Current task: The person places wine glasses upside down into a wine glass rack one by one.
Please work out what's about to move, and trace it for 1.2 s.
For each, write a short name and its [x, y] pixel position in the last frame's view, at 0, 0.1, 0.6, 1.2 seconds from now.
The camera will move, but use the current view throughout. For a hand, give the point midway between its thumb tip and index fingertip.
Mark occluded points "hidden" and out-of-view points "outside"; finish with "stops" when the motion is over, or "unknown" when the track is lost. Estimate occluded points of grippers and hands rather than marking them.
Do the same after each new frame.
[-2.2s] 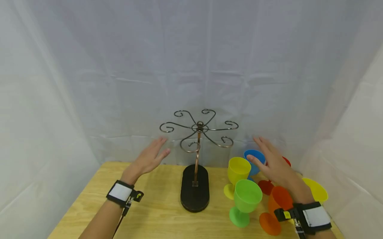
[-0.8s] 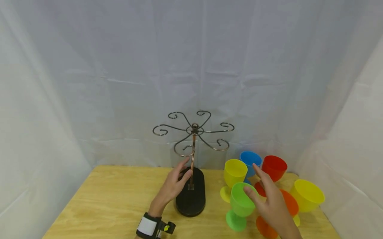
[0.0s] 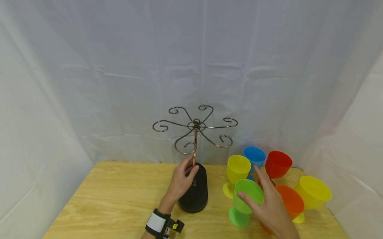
right hand: [240, 176] [240, 176] [237, 185] [235, 192]

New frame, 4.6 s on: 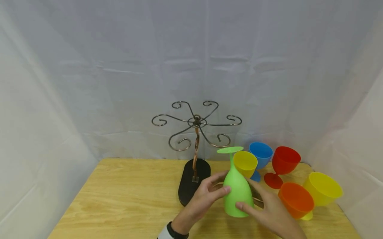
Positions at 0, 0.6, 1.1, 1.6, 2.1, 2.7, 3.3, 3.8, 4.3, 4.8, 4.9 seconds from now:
green plastic wine glass: [236, 186] [238, 188] [230, 188] [210, 178] [198, 172] [189, 170] [193, 176] [193, 169] [187, 165] stops
left hand: [224, 176] [228, 181] [197, 162] [191, 159] [189, 163] [184, 167] [190, 164] [189, 164] [184, 165] stops
right hand: [232, 184] [230, 188] [224, 187] [207, 181] [196, 175] [186, 173] [190, 178] [192, 172] [197, 172] [253, 171] [278, 174]

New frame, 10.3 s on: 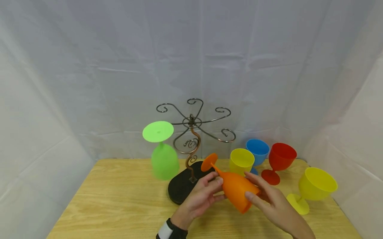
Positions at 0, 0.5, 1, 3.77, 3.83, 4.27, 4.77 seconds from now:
orange plastic wine glass: [234, 187] [235, 190] [237, 191] [189, 175] [189, 177] [200, 175] hidden
right hand: [237, 179] [233, 189] [233, 191] [188, 181] [188, 182] [201, 179] unknown

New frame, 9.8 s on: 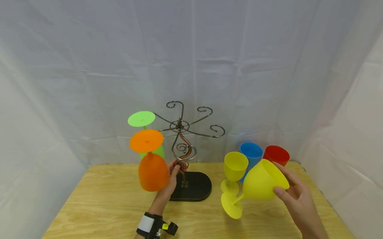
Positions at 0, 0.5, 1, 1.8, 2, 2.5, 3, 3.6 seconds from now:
yellow plastic wine glass: [258, 186] [253, 171] [242, 173] [220, 181] [217, 182] [216, 183] [217, 186] hidden
left hand: [178, 163] [178, 168] [212, 187] [207, 172] [204, 171] [204, 171] [207, 174] unknown
right hand: [266, 171] [268, 164] [253, 169] [227, 182] [227, 179] [221, 180] [216, 188] unknown

